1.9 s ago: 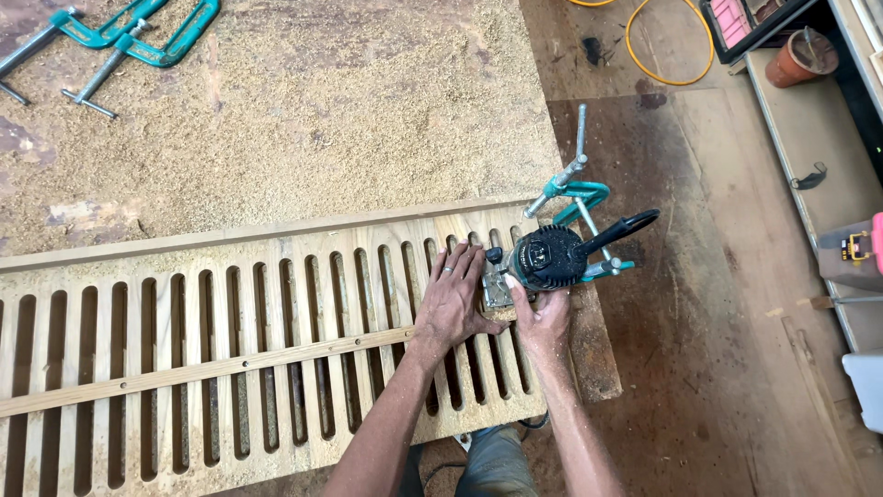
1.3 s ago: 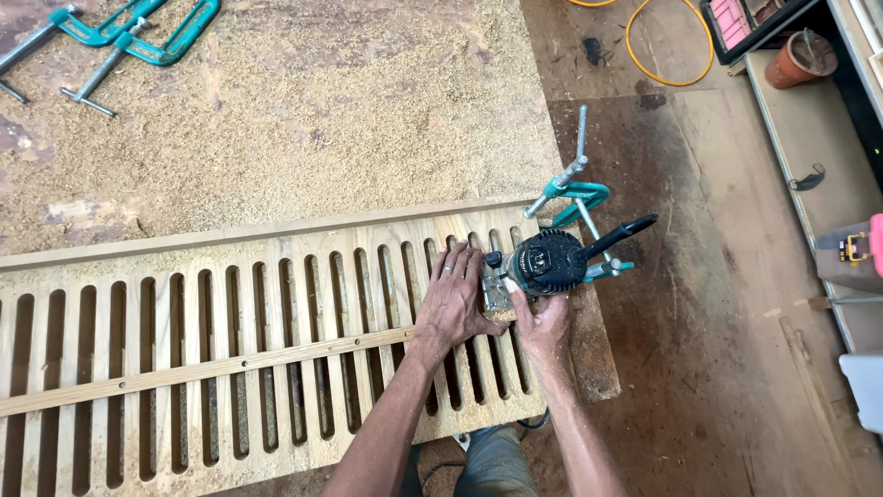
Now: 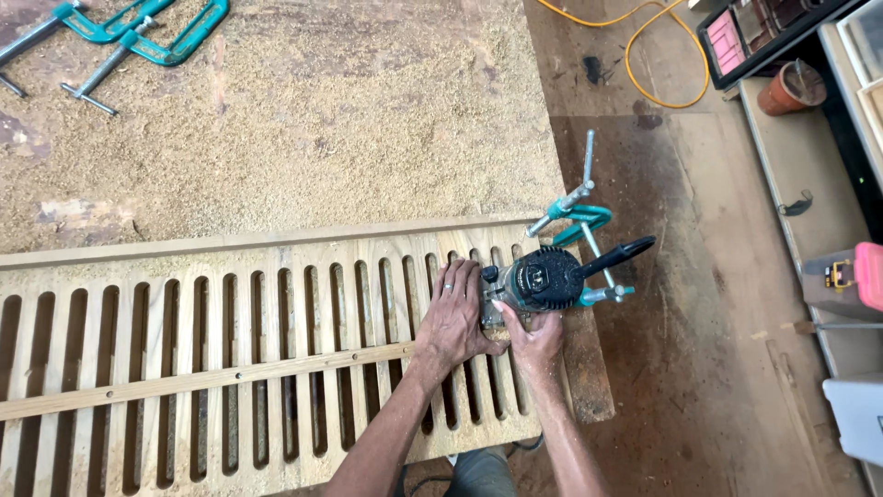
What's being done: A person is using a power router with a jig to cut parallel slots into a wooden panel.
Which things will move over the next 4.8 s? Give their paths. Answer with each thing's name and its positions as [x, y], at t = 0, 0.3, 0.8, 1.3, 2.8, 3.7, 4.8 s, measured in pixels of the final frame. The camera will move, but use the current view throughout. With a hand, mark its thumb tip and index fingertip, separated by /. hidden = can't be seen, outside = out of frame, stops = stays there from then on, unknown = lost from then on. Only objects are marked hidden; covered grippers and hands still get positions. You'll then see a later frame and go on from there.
teal and black trim router: [539, 282] [541, 277] [535, 257] [535, 243] [539, 232] [552, 258] [556, 284]
left hand: [506, 350]/[479, 270] [508, 352]/[477, 265] [511, 354]/[478, 263] [512, 355]/[478, 265] [480, 291]/[482, 251] [498, 321]/[484, 279] [504, 348]/[491, 304]
right hand: [500, 312]/[531, 299] [503, 308]/[537, 293] [498, 279]/[526, 271] [495, 273]/[528, 254] [497, 249]/[524, 228] [507, 266]/[533, 239] [508, 292]/[554, 262]

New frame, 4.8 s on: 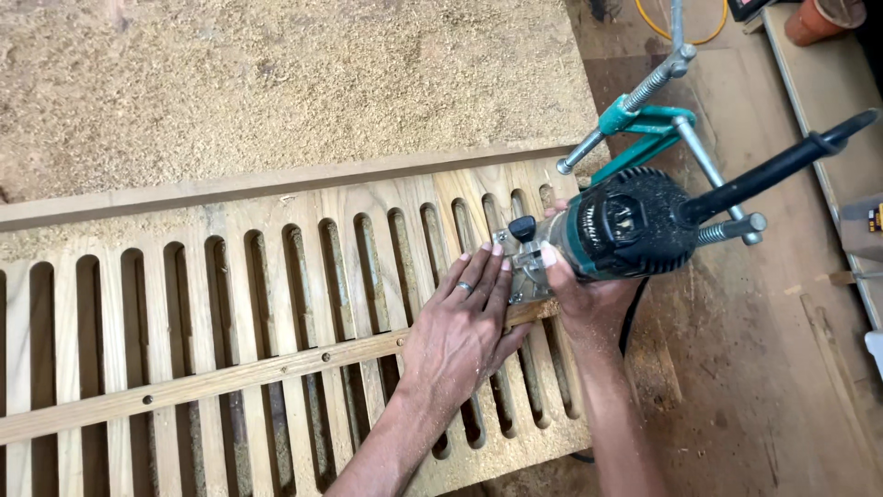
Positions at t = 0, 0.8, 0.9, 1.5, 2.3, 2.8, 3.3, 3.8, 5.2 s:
teal and black trim router: [613, 231] [599, 158] [599, 150] [589, 135] [594, 167] [603, 184] [613, 191] [603, 188] [593, 203]
left hand: [536, 330]/[512, 269] [505, 268]/[495, 224] [503, 258]/[493, 216] [501, 250]/[490, 202] [506, 272]/[500, 225] [563, 206]/[535, 134] [617, 177]/[625, 148] [557, 202]/[546, 153] [261, 322]/[235, 302]
right hand: [540, 248]/[612, 194] [530, 188]/[574, 149] [529, 182]/[565, 143] [522, 165]/[544, 137] [528, 185]/[564, 145] [534, 208]/[579, 158] [538, 215]/[576, 186] [527, 211]/[552, 199] [516, 221]/[547, 192]

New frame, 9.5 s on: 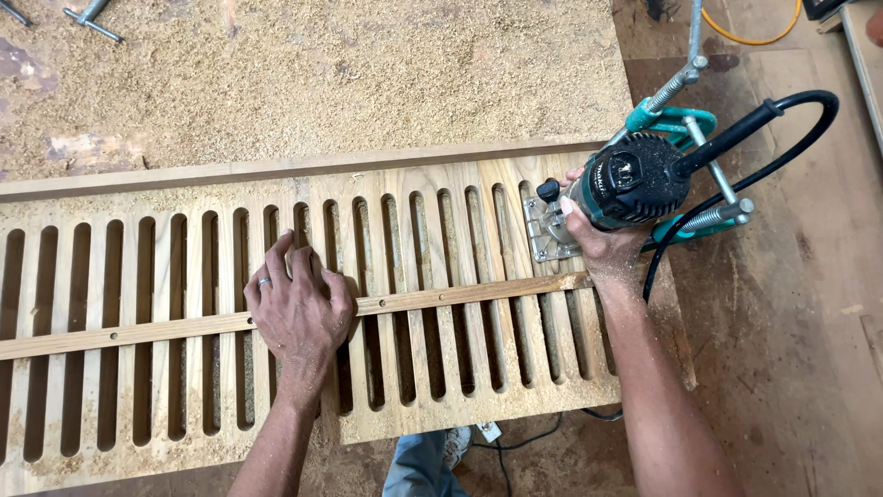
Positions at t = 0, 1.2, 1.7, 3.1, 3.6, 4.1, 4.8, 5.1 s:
teal and black trim router: [622, 184] [623, 185] [627, 184] [637, 177] [636, 176] [638, 174] [635, 178] [633, 179]
left hand: [326, 274]/[311, 258] [326, 275]/[311, 258] [328, 275]/[310, 257] [323, 297]/[310, 273] stops
right hand: [558, 196]/[588, 173] [559, 197]/[591, 169] [564, 197]/[604, 164] [582, 191]/[618, 166] [583, 190]/[623, 165] [585, 187]/[635, 163] [580, 190]/[625, 160] [578, 191]/[614, 165]

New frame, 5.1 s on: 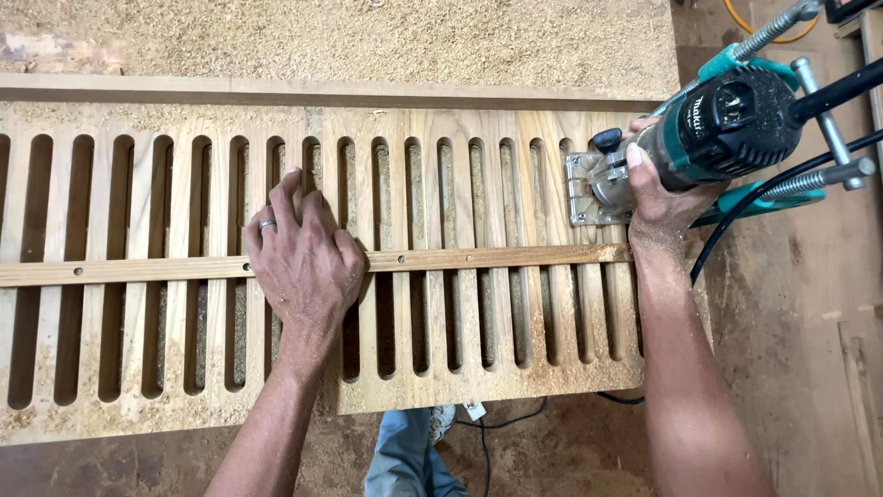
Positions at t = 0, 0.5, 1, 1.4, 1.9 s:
teal and black trim router: [705, 134] [704, 134] [707, 136] [706, 142] [637, 159]
left hand: [332, 242]/[320, 210] [332, 243]/[320, 214] [334, 243]/[323, 210] [338, 246]/[320, 203] [314, 268]/[301, 231]
right hand: [636, 145]/[684, 117] [636, 147]/[691, 114] [637, 148]/[683, 123] [633, 153]/[712, 115] [567, 186]/[641, 160]

